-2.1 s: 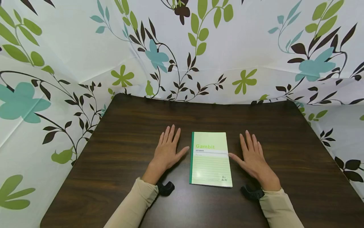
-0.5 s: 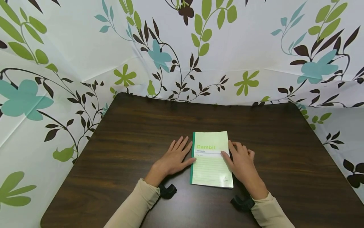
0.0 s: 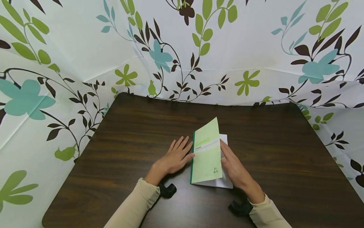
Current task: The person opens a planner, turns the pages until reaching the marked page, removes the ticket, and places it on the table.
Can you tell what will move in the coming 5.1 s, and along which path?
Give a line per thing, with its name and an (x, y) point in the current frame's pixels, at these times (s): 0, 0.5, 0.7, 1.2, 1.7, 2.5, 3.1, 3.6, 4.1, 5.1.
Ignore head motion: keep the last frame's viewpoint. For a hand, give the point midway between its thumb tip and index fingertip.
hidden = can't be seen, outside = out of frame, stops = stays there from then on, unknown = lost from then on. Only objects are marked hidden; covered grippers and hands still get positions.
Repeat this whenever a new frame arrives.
green notebook: (209, 157) (209, 157) (207, 156) (193, 157) (192, 157) stops
left hand: (192, 149) (189, 135) (186, 134) (165, 135) (157, 143) (156, 147) unknown
right hand: (219, 149) (198, 165) (191, 170) (208, 154) (222, 149) (220, 150) (220, 152) (219, 155) (222, 150) (201, 155)

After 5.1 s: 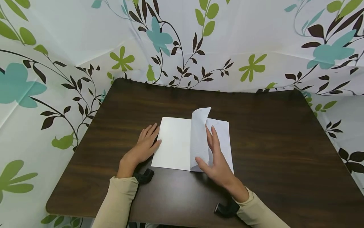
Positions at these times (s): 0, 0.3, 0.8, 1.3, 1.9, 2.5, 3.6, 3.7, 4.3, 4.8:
right hand: (203, 144) (190, 149) (180, 159) (179, 163) (217, 136) (222, 134) (225, 139) (225, 139) (216, 139) (204, 148)

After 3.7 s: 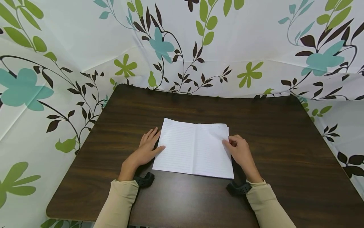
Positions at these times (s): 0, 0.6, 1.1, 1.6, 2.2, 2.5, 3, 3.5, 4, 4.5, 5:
right hand: (225, 143) (216, 143) (204, 151) (193, 157) (185, 160) (181, 161) (177, 166) (177, 166) (201, 146) (220, 139) (221, 138)

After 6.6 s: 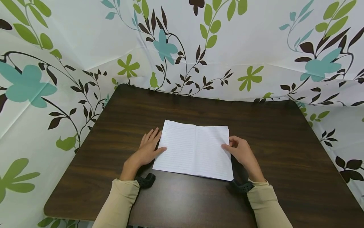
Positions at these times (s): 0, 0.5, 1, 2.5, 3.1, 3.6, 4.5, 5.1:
pink paper ticket: hidden hidden (216, 148) (216, 148) (213, 153) (215, 153) (223, 148) (249, 151)
right hand: (225, 146) (215, 147) (206, 155) (181, 164) (221, 140) (220, 141) (234, 142) (259, 145)

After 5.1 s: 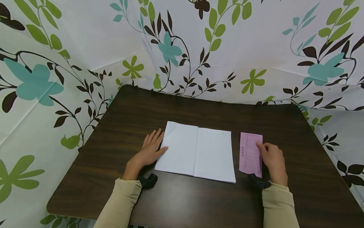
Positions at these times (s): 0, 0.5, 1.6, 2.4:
green notebook: (196, 151) (196, 151) (198, 151) (215, 155)
left hand: (163, 140) (162, 136) (174, 128) (220, 129)
right hand: (261, 148) (260, 140) (230, 148) (231, 146)

